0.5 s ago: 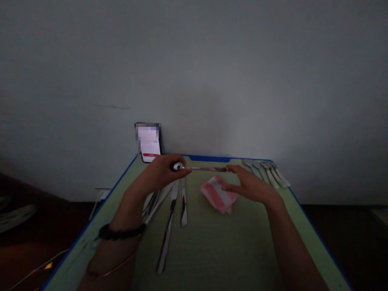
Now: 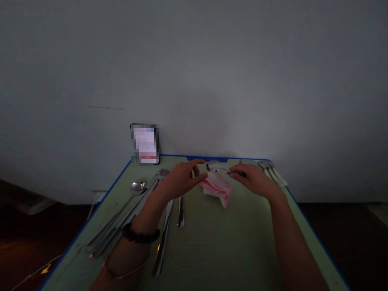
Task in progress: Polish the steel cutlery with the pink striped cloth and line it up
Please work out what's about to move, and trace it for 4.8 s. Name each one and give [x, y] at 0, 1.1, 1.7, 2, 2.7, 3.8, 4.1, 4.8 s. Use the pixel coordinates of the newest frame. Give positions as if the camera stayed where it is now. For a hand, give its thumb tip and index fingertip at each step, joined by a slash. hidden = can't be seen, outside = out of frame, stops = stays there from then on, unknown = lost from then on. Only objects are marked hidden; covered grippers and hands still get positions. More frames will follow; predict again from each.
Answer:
pink striped cloth: [217, 188] [219, 191] [213, 208] stops
small steel spoon: [223, 170] [240, 177] [246, 184] [246, 184] [246, 184] [234, 188] stops
small steel spoon: [251, 168] [251, 168] [257, 167] [254, 167] [255, 173] [244, 181] stops
slim steel spoon: [257, 172] [257, 172] [257, 172] [257, 172] [257, 172] [263, 167] [257, 168] [247, 174]
left hand: [207, 176]/[206, 165] [212, 192]/[213, 190] [239, 173]/[239, 163] [242, 174]/[244, 164] [241, 173]/[240, 163] [232, 170]/[229, 168] [231, 170]/[228, 168] [229, 172]/[228, 171]
right hand: [231, 175]/[229, 177] [242, 179]/[242, 180] [253, 174]/[254, 175] [253, 172]/[253, 173] [257, 181]/[259, 183] [254, 181]/[254, 178] [252, 177]/[253, 178] [245, 181]/[247, 183]

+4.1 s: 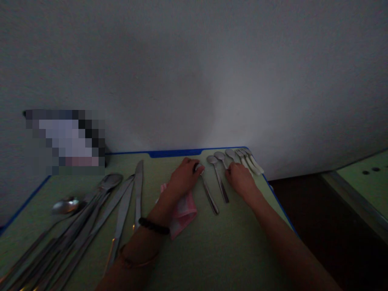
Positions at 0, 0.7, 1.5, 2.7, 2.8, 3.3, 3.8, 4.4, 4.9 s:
small steel spoon: [207, 189] [207, 191] [206, 192] [207, 193] [207, 193] [207, 193] [207, 193] [210, 183] [218, 174]
small steel spoon: [219, 179] [219, 177] [217, 176] [226, 164] [226, 164] [227, 166] [227, 165] [228, 170] [228, 170]
slim steel spoon: [228, 169] [222, 177] [220, 177] [234, 161] [234, 161] [234, 162] [234, 162] [238, 175] [238, 175]
left hand: [203, 167]/[201, 163] [200, 170]/[200, 167] [198, 170]/[198, 168] [199, 171]/[199, 169] [199, 171]/[199, 168] [200, 171]/[200, 169] [198, 170]/[200, 167] [192, 178]/[192, 171] [194, 180]/[197, 170]
right hand: [228, 172]/[229, 172] [219, 179]/[222, 180] [216, 178]/[222, 178] [227, 169]/[231, 170] [227, 170]/[232, 170] [229, 171]/[233, 173] [226, 171]/[232, 167] [215, 187]/[218, 187] [222, 177]/[225, 179]

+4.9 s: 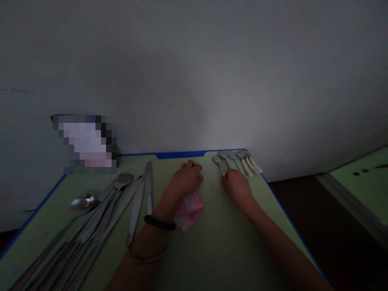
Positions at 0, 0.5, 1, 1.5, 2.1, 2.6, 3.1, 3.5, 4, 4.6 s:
pink striped cloth: [189, 211] [189, 211] [189, 211] [189, 211] [189, 211] [189, 211] [189, 211] [179, 204] [189, 203] [172, 179]
small steel spoon: [222, 172] [223, 169] [214, 180] stops
long round-bowled steel spoon: [58, 234] [58, 234] [58, 234] [58, 238] [96, 221] [149, 214] [157, 183] [141, 182] [143, 183] [152, 185]
left hand: [201, 178]/[202, 169] [201, 179]/[202, 170] [171, 186]/[172, 176] [89, 205]/[80, 197] [100, 187]/[103, 187] [155, 194]/[154, 206] [139, 201]/[129, 212] [134, 191]/[130, 201] [131, 191]/[128, 204] [144, 193]/[151, 195]
right hand: [226, 175]/[227, 178] [225, 174]/[227, 175] [193, 189]/[198, 184] [176, 208]/[184, 190] [176, 206]/[182, 191] [168, 183]/[171, 190] [178, 183]/[177, 179] [177, 211]/[177, 199] [203, 182]/[200, 186] [177, 208]/[181, 198]

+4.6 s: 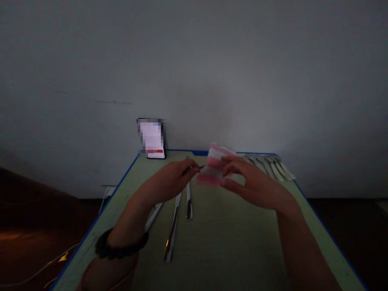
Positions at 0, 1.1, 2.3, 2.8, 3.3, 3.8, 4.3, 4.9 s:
pink striped cloth: [215, 165] [217, 148] [238, 148] [228, 150] [227, 189] [243, 148] [231, 151] [228, 153]
long round-bowled steel spoon: [199, 168] [202, 161] [202, 160] [211, 170] [202, 190] [219, 167] [209, 166] [218, 172]
left hand: [198, 170]/[200, 175] [200, 166]/[206, 160] [196, 166]/[192, 180] [211, 176]/[203, 192] [197, 192]/[193, 206] [217, 173]/[211, 191] [206, 172]/[201, 188] [220, 173]/[216, 191]
right hand: [225, 181]/[225, 177] [238, 151]/[229, 152] [243, 147]/[232, 137] [227, 154]/[223, 154] [232, 193]/[222, 190] [240, 150]/[232, 165] [239, 155]/[235, 151] [234, 154]/[226, 169]

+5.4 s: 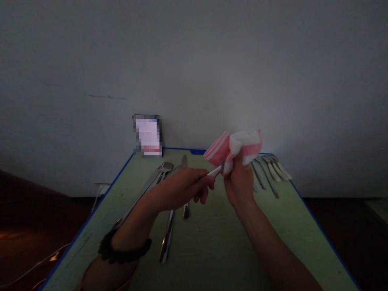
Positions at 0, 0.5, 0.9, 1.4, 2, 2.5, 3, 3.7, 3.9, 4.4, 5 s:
pink striped cloth: [234, 150] [222, 153] [243, 148] [231, 154] [222, 156] [230, 188] [232, 158] [229, 164] [233, 178] [243, 152] [229, 157]
long round-bowled steel spoon: [215, 171] [222, 164] [224, 176] [212, 175] [213, 174] [206, 184] [208, 167] [204, 168] [203, 171] [216, 167] [210, 165]
left hand: [213, 179]/[211, 194] [220, 174]/[212, 192] [221, 190]/[220, 201] [211, 184]/[212, 197] [214, 179]/[214, 193] [203, 188]/[197, 195] [204, 171]/[203, 180] [195, 174]/[194, 179] [191, 172]/[190, 177] [203, 176]/[201, 188] [207, 172]/[205, 182]
right hand: [237, 151]/[230, 165] [230, 156]/[219, 170] [247, 146]/[241, 148] [230, 153]/[226, 151] [227, 155]/[220, 164] [233, 193]/[218, 181] [233, 154]/[229, 163] [230, 163]/[223, 158] [234, 181]/[222, 169] [247, 149]/[236, 161] [237, 152]/[225, 156]

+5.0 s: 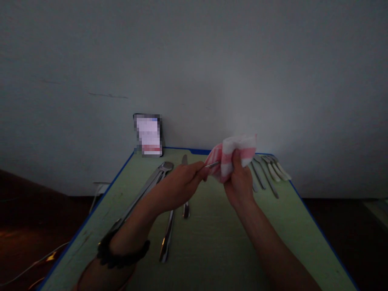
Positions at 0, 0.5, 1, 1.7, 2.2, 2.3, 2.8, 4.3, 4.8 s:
pink striped cloth: [230, 157] [242, 152] [231, 155] [230, 198] [220, 197] [226, 196] [223, 208] [224, 182] [237, 160]
long round-bowled steel spoon: [211, 165] [207, 155] [205, 160] [200, 189] [210, 183] [212, 182] [211, 190] [197, 175] [219, 173]
left hand: [209, 171]/[207, 181] [194, 165]/[191, 176] [194, 168]/[192, 180] [188, 192]/[185, 202] [205, 188]/[200, 194] [205, 185]/[202, 190] [207, 200]/[201, 208] [178, 170]/[166, 186] [214, 180]/[200, 197]
right hand: [238, 152]/[226, 156] [255, 147]/[245, 139] [246, 144]/[230, 141] [234, 199]/[229, 202] [228, 197]/[223, 200] [233, 196]/[227, 199] [228, 204]/[226, 209] [226, 179]/[223, 183] [245, 152]/[236, 164]

